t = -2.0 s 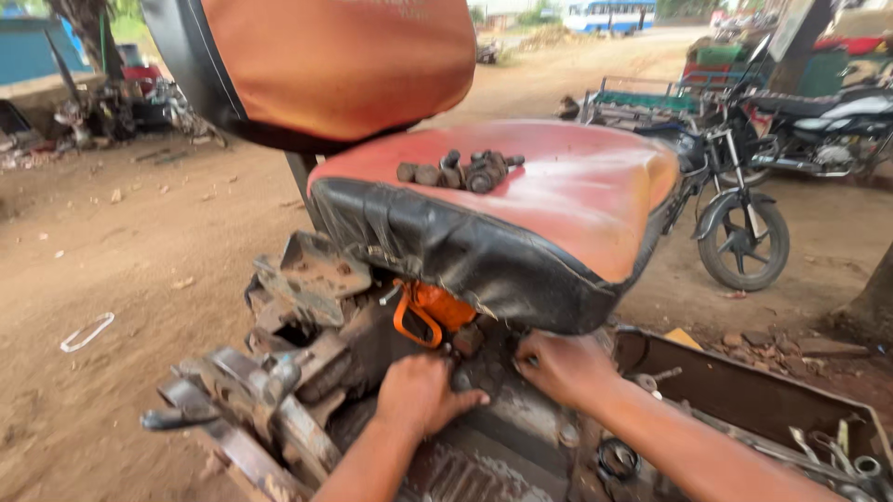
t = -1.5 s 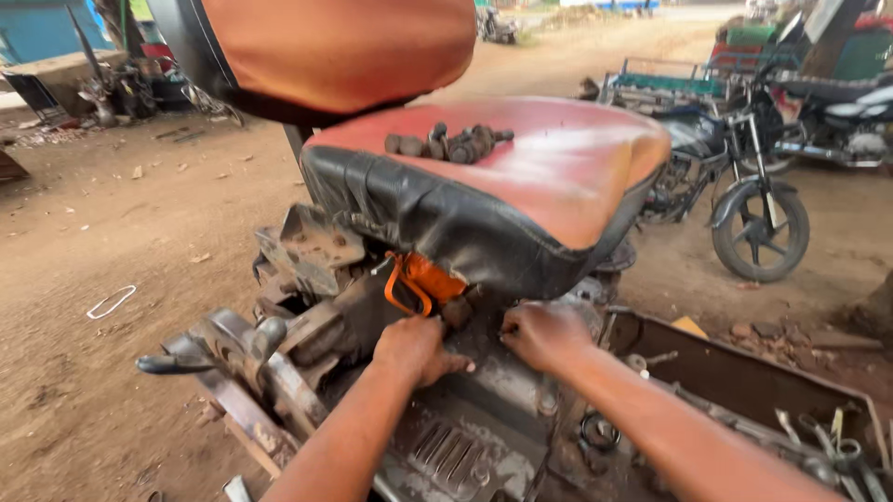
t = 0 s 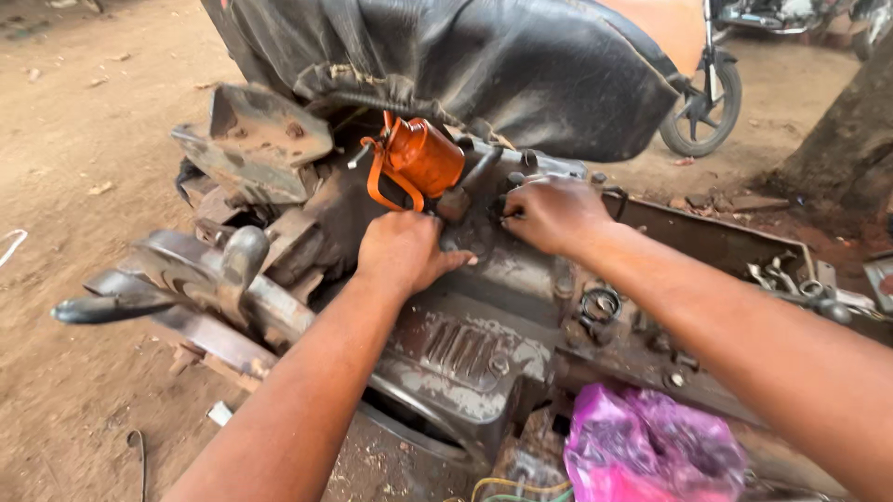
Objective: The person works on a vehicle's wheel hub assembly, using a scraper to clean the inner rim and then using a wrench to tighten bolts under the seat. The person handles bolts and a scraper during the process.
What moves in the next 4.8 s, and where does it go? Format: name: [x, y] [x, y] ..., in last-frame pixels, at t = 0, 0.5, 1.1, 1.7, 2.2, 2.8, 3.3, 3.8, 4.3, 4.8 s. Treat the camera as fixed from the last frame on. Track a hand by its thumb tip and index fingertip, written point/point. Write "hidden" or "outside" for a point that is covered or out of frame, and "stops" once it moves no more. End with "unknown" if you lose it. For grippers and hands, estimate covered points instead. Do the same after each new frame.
small metal scraper blade: [512, 215] [528, 223] [509, 218] [523, 237] [510, 216] [531, 239] [543, 248] [542, 230] [539, 209] [535, 214]
right hand: [508, 231]/[513, 219] [519, 231]/[523, 219] [502, 228]/[507, 217] [515, 242]/[510, 225] [509, 229]/[513, 223] [528, 242]/[521, 229] [550, 262]/[538, 246] [553, 241]/[547, 227] [545, 214]/[538, 193] [549, 214]/[543, 192]

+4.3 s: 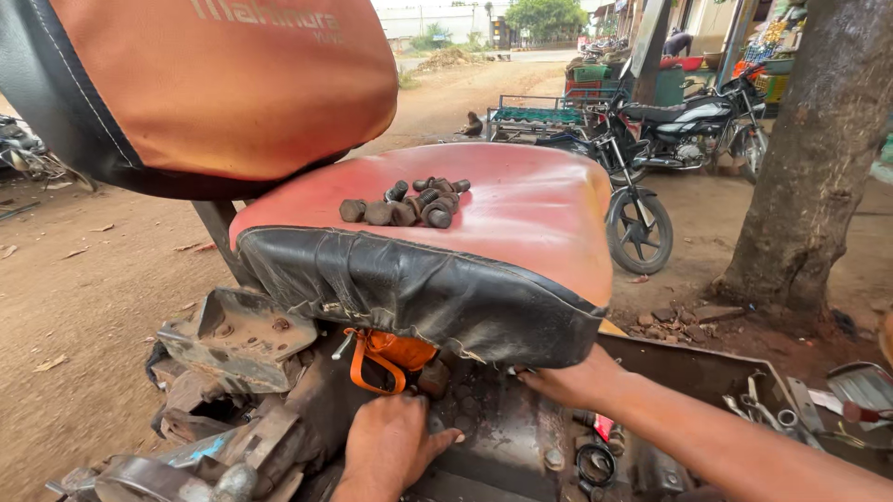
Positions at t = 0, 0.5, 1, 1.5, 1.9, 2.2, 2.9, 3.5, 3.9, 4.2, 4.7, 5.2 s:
small metal scraper blade: [518, 371] [515, 375] [529, 375] [523, 366] [505, 375] [514, 374] [524, 385] [533, 396] [517, 395] [513, 389] [532, 391] [523, 395]
left hand: [460, 440]/[410, 426] [458, 442]/[410, 424] [465, 442]/[432, 410] [474, 424]/[441, 349] [490, 428]/[458, 332] [492, 410]/[461, 337] [495, 406]/[461, 326] [466, 369]/[454, 347] [465, 374]/[461, 336] [465, 375]/[462, 343] [464, 380]/[456, 348] [463, 376]/[459, 341]
right hand: [524, 376]/[514, 355] [527, 375]/[519, 352] [534, 383]/[532, 373] [522, 378]/[518, 365] [511, 381]/[502, 362] [510, 382]/[511, 372] [515, 373]/[508, 349] [528, 408]/[524, 393] [512, 401]/[512, 389] [510, 409]/[506, 397] stops

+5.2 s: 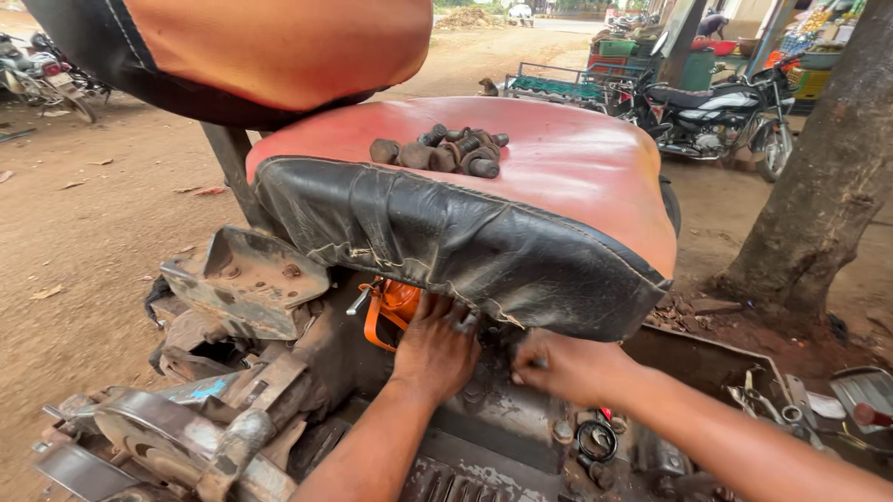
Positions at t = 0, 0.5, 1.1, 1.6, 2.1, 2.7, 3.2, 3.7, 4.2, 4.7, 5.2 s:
small metal scraper blade: [536, 364] hidden hidden hidden hidden hidden hidden hidden hidden hidden [508, 363]
left hand: [476, 340]/[474, 305] [479, 341]/[477, 306] [470, 329]/[457, 316] [471, 327]/[458, 292] [474, 328]/[458, 304] [476, 318]/[467, 281] [468, 324]/[453, 303] [468, 326]/[456, 301] [466, 322]/[462, 279] [469, 322]/[456, 295] [375, 338]/[364, 352]
right hand: [520, 376]/[521, 368] [523, 341]/[523, 315] [543, 334]/[545, 294] [525, 314]/[535, 272] [517, 297]/[526, 256] [539, 326]/[539, 291] [515, 320]/[517, 278] [534, 331]/[529, 296] [531, 309]/[516, 281] [500, 329]/[492, 314] [507, 367]/[501, 352]

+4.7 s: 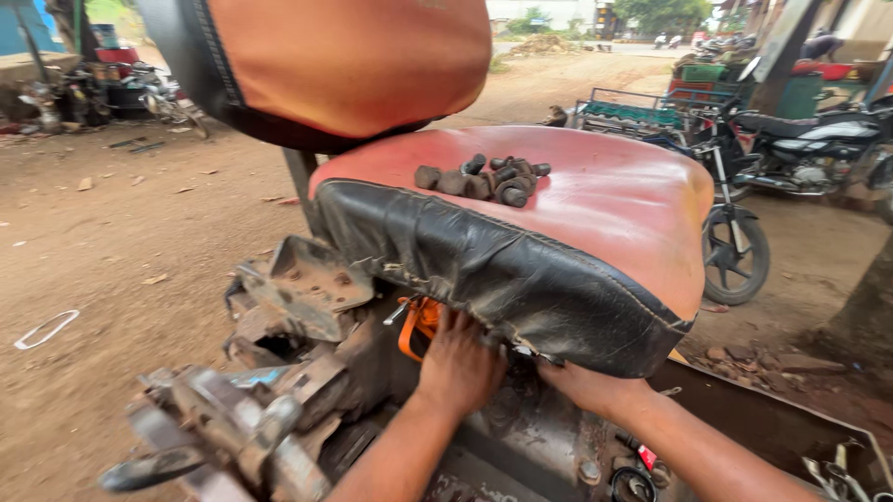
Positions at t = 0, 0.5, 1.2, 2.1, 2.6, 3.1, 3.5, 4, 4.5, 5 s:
orange oil can: [421, 323] [439, 334] [436, 391] hidden hidden hidden hidden hidden hidden hidden
small metal scraper blade: hidden [541, 396] [544, 408] [547, 396] [553, 393] [500, 377] [514, 408] [540, 413] [555, 431] [528, 392]
left hand: [506, 350]/[496, 321] [413, 354]/[403, 366] [415, 382]/[419, 401] unknown
right hand: [537, 361]/[532, 345] [540, 400]/[535, 384] [541, 413]/[539, 391] [539, 409]/[537, 389] [539, 401]/[538, 383] [521, 399]/[513, 381] [517, 422]/[507, 401] [552, 414]/[542, 388] [554, 422]/[546, 411] [521, 405]/[517, 387]

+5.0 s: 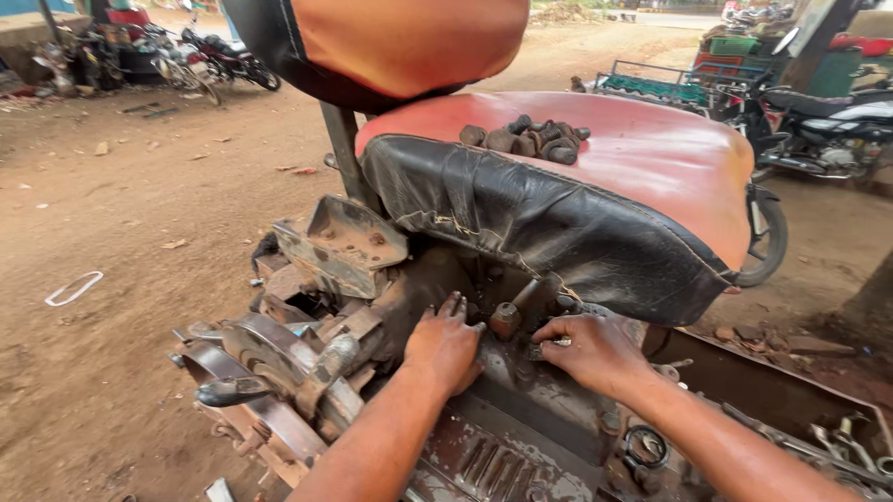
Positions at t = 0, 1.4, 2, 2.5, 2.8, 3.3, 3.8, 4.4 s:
small metal scraper blade: [553, 343] [529, 333] hidden hidden hidden hidden [548, 332] [549, 328]
left hand: [476, 371]/[478, 328] [463, 347]/[471, 331] [467, 348]/[470, 331] [464, 347]/[471, 331] [463, 348]/[470, 331] [464, 352]/[466, 332] [484, 361]/[473, 310] [510, 351]/[484, 301]
right hand: [546, 354]/[542, 339] [528, 339]/[522, 335] [528, 340]/[523, 336] [530, 332]/[527, 327] [536, 335]/[532, 331] [549, 324]/[543, 312] [543, 336]/[549, 327] [540, 331]/[547, 326]

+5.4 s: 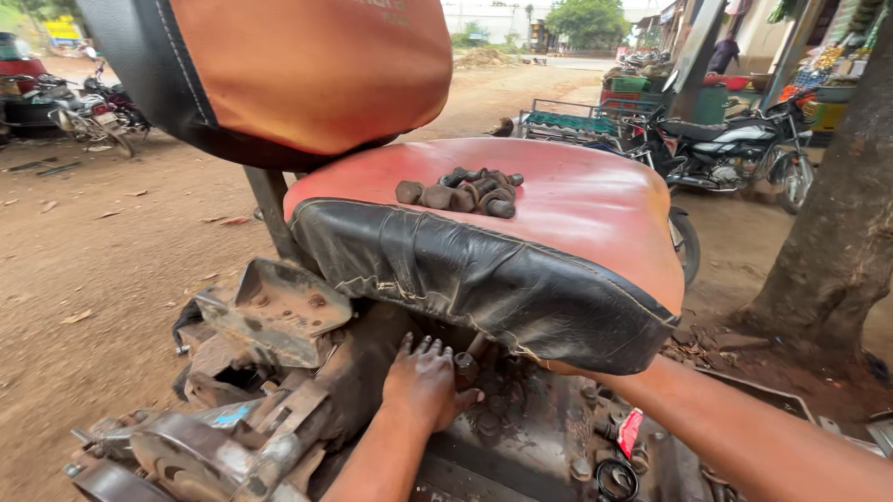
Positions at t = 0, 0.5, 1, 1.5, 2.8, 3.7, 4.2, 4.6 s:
small metal scraper blade: hidden hidden hidden hidden [506, 357] [511, 368] [509, 375] [509, 380]
right hand: [532, 316]/[538, 297] [526, 342]/[526, 315] [505, 360]/[506, 351] [500, 374]/[488, 365] [499, 370]/[502, 356] [503, 385]/[507, 366] [507, 379]/[500, 364] [499, 398]/[503, 374]

